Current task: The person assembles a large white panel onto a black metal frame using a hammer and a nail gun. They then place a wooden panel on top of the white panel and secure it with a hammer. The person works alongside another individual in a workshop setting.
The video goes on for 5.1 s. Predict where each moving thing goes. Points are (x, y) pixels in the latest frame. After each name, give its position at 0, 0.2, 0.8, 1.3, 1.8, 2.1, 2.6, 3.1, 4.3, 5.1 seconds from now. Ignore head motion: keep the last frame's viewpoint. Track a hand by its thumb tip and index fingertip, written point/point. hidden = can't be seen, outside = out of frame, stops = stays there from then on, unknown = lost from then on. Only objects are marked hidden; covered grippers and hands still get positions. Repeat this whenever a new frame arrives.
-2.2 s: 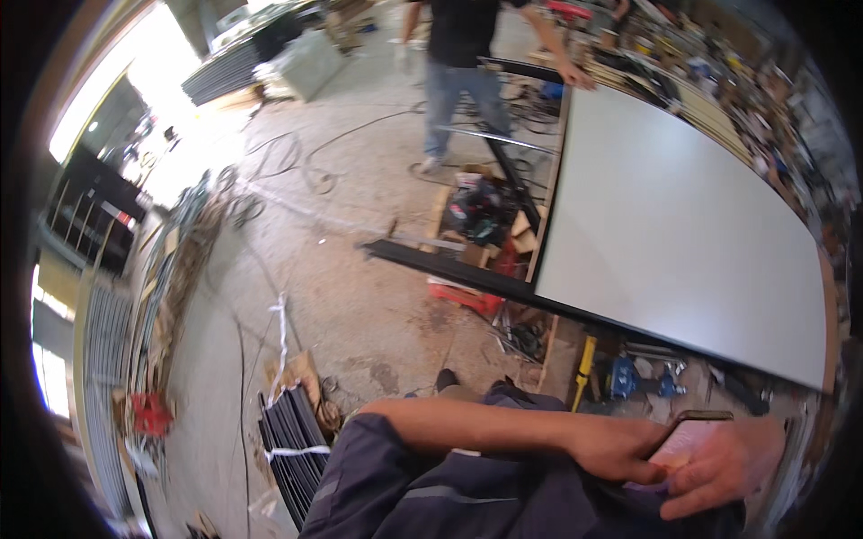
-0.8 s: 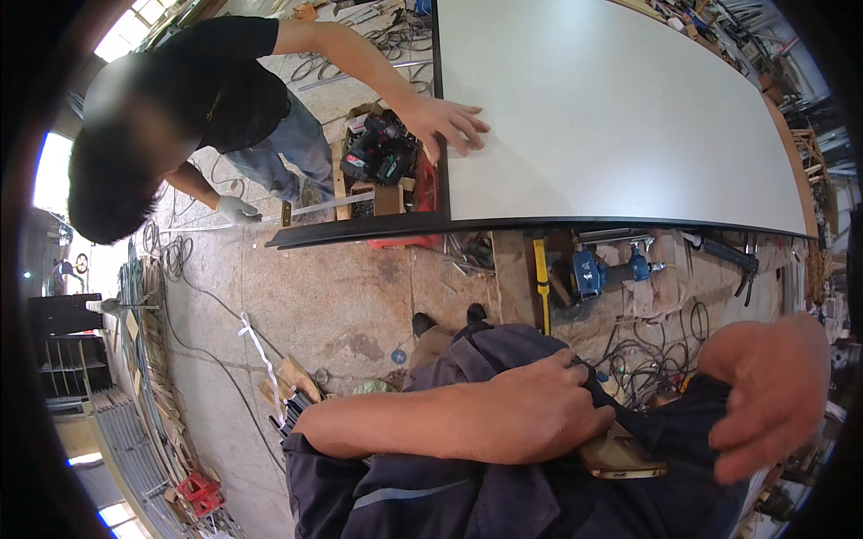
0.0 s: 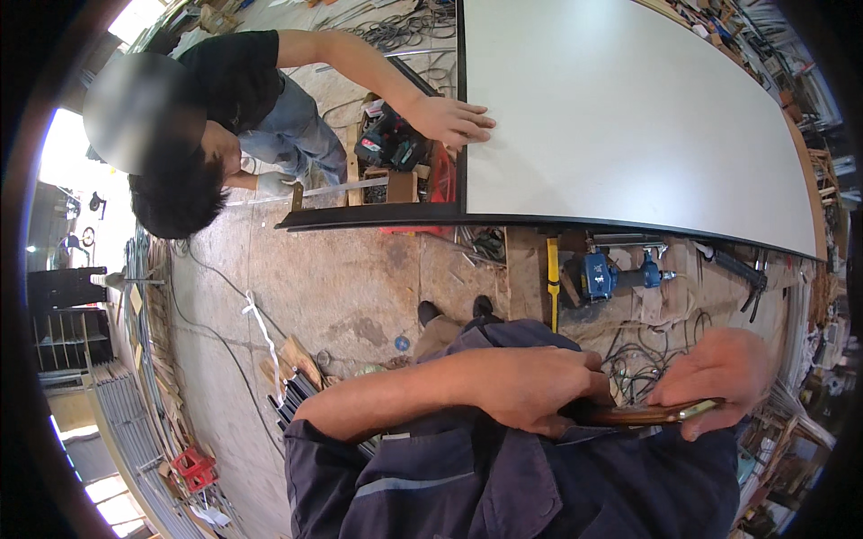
smartphone: (650, 414) (657, 416) (652, 440) hidden hidden hidden hidden hidden hidden hidden
yellow-handled mallet: (553, 274) (553, 274) (553, 274) (553, 274) (553, 274) (556, 283) (509, 309) (467, 296) (463, 256) (441, 254)
left hand: (565, 431)/(596, 406) (570, 417)/(588, 399) (610, 370)/(609, 356) (573, 347)/(568, 344) (473, 313)/(477, 321) (461, 302)/(465, 308) (405, 290)/(410, 287) (454, 181)/(457, 167) (468, 181)/(487, 141) (472, 179)/(487, 138)
right hand: (678, 442)/(657, 402) (691, 441)/(674, 405) (676, 456)/(661, 424) (650, 335)/(638, 318) (542, 288)/(561, 262) (551, 313)/(561, 291) (485, 350)/(503, 325) (454, 336)/(478, 318) (458, 295)/(478, 280) (437, 295)/(459, 269)

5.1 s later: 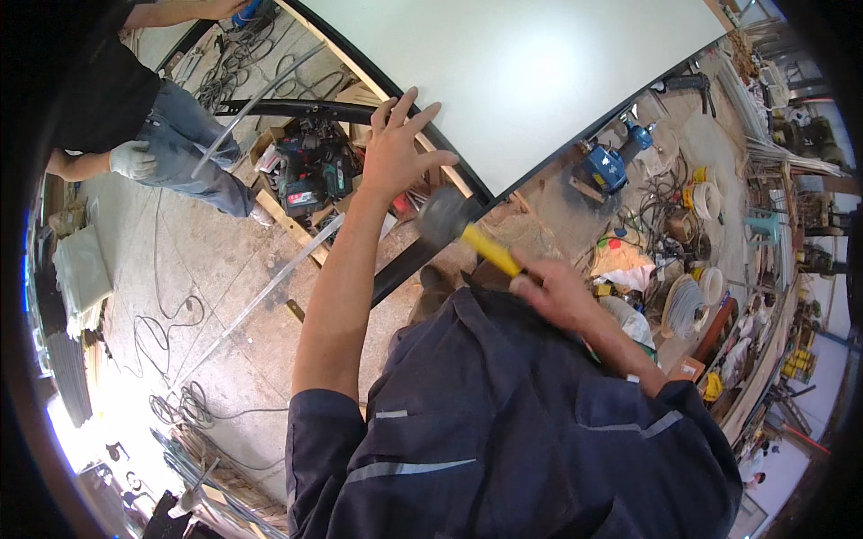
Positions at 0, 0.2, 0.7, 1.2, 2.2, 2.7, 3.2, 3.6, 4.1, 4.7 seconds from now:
yellow-handled mallet: (488, 249) (504, 233) (517, 292) (541, 273) (485, 218) (499, 222) (510, 212) (579, 248) (552, 263) (560, 253)
left hand: (452, 156)/(437, 106) (456, 160)/(440, 110) (470, 188)/(454, 190) (473, 192)/(459, 196) (446, 143)/(442, 155) (445, 141)/(437, 155) (446, 142)/(440, 157) (480, 193)/(469, 191) (479, 197)/(457, 182) (471, 188)/(460, 184)
right hand: (514, 287)/(511, 249) (530, 264)/(530, 234) (543, 326)/(540, 299) (561, 313)/(559, 290) (531, 245)/(534, 260) (543, 239)/(546, 251) (554, 239)/(552, 249) (590, 274)/(578, 276) (555, 292)/(553, 301) (568, 284)/(565, 271)

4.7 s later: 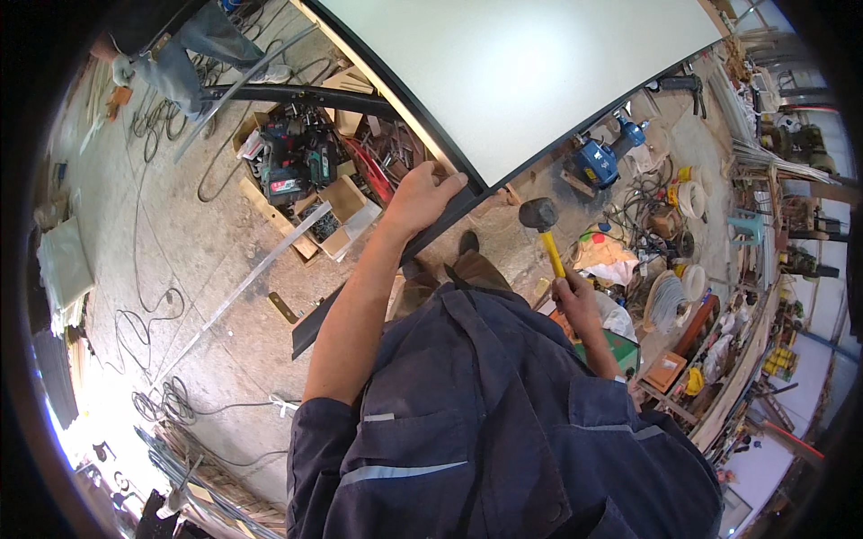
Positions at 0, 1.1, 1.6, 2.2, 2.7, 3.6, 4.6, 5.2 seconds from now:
yellow-handled mallet: (550, 249) (562, 193) stops
blue pneumatic nail gun: (605, 155) (605, 155) (605, 155) (611, 159) (682, 154) (475, 146) outside outside
left hand: (462, 181)/(449, 176) (460, 181)/(440, 176) (463, 182)/(434, 180) (460, 186)/(436, 184) (475, 182)/(450, 184) (486, 181)/(462, 187) (484, 184)/(459, 181) (480, 186)/(461, 187)
right hand: (555, 280)/(552, 267) (569, 216)/(576, 200) (628, 170)/(623, 150) (622, 168)/(606, 144) (671, 180)/(658, 163) (507, 183)/(526, 176) (352, 12)/(370, 7) outside

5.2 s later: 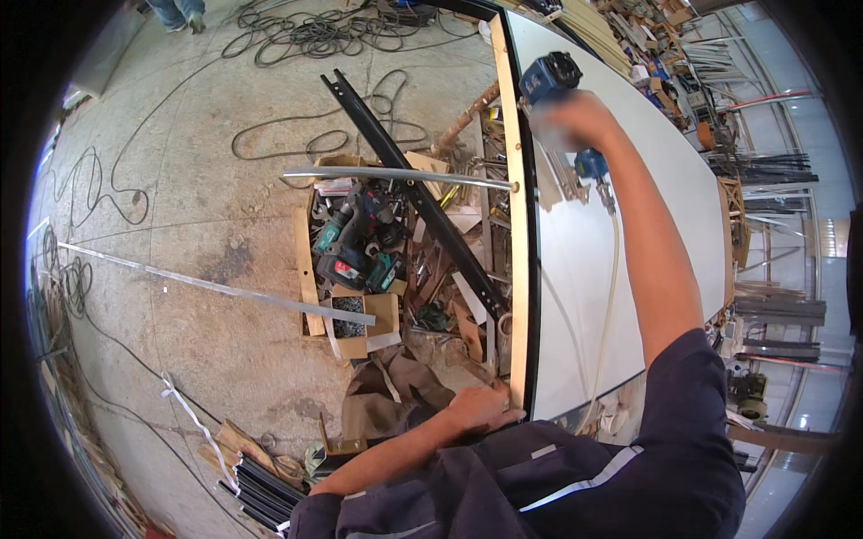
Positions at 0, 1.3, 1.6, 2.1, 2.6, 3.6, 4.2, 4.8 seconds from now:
yellow-handled mallet: (555, 422) (555, 422) (555, 422) (555, 422) (555, 422) (550, 415) (562, 473) (523, 450)
blue pneumatic nail gun: (564, 110) (646, 449) (631, 444) (606, 427) (596, 424) (590, 404) stops
left hand: (522, 414)/(499, 393) (497, 369)/(489, 363) (498, 372)/(486, 360) (488, 365)/(464, 350) (481, 362)/(471, 353) (509, 413)/(498, 377) (510, 407)/(496, 376) (450, 400)/(441, 382)
right hand: (548, 117)/(555, 123) (634, 448)/(634, 446) (619, 445)/(619, 444) (586, 438)/(601, 422) (579, 436)/(597, 419) (533, 427)/(545, 415) (547, 485)/(537, 481) (523, 464)/(520, 447)

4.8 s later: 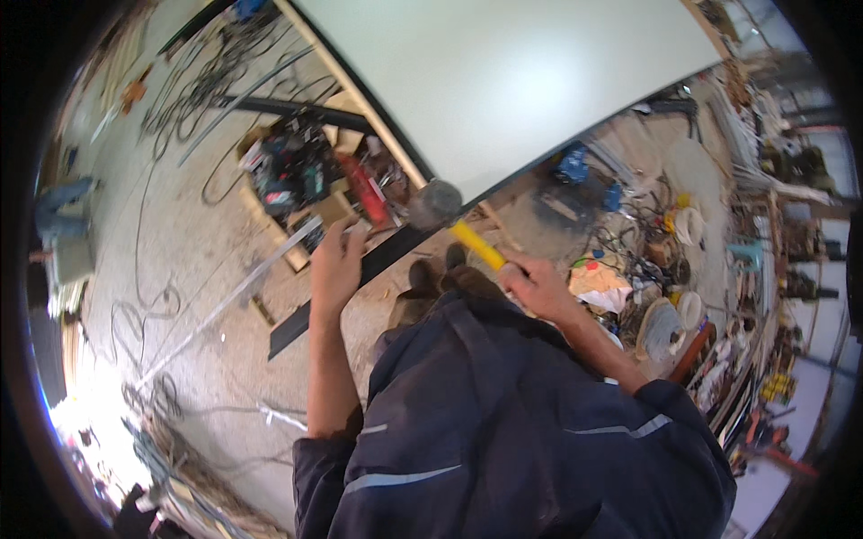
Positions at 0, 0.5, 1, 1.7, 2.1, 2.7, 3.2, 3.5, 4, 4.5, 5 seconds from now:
yellow-handled mallet: (475, 245) (551, 250) (567, 226) stops
black caulking gun: (672, 106) (672, 106) (672, 106) (675, 115) (719, 148) (689, 98) (446, 77) (396, 106) (220, 3) outside outside
left hand: (360, 227)/(357, 220) (462, 238)/(460, 230) (525, 241)/(512, 225) (515, 242)/(503, 240) (583, 227)/(575, 208) (686, 172)/(669, 100) (295, 47)/(365, 46) (324, 90)/(379, 92) (218, 6)/outside outside outside
right hand: (506, 271)/(496, 253) (564, 279)/(569, 264) (646, 162)/(640, 164) (657, 108)/(655, 118) (717, 148)/(710, 144) (571, 192)/(542, 117) (604, 278)/(582, 235) (508, 240)/(484, 181) (310, 21)/(293, 15) (230, 1)/outside outside/(221, 5)

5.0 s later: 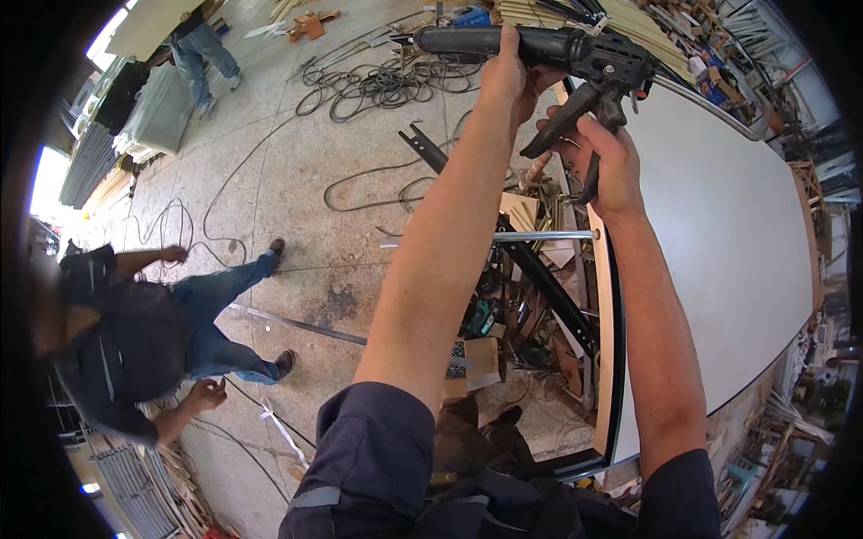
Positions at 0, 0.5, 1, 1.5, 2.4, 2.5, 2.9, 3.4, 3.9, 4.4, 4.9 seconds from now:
black caulking gun: (550, 49) (608, 67) (659, 101) (717, 359) outside outside outside outside outside outside outside
left hand: (506, 26)/(539, 40) (575, 40)/(609, 62) (629, 71)/(652, 94) (694, 278)/(689, 270) (522, 526)/(546, 500) (508, 527)/(534, 501) (572, 527)/(596, 519) (636, 512)/(656, 508) (485, 533)/(528, 504) (604, 531)/(631, 513) (614, 498)/(640, 507)
right hand: (585, 114)/(563, 103) (641, 141)/(627, 125) (673, 185)/(665, 159) (716, 486)/(722, 443) outside/(674, 533) outside/(672, 537) outside unknown

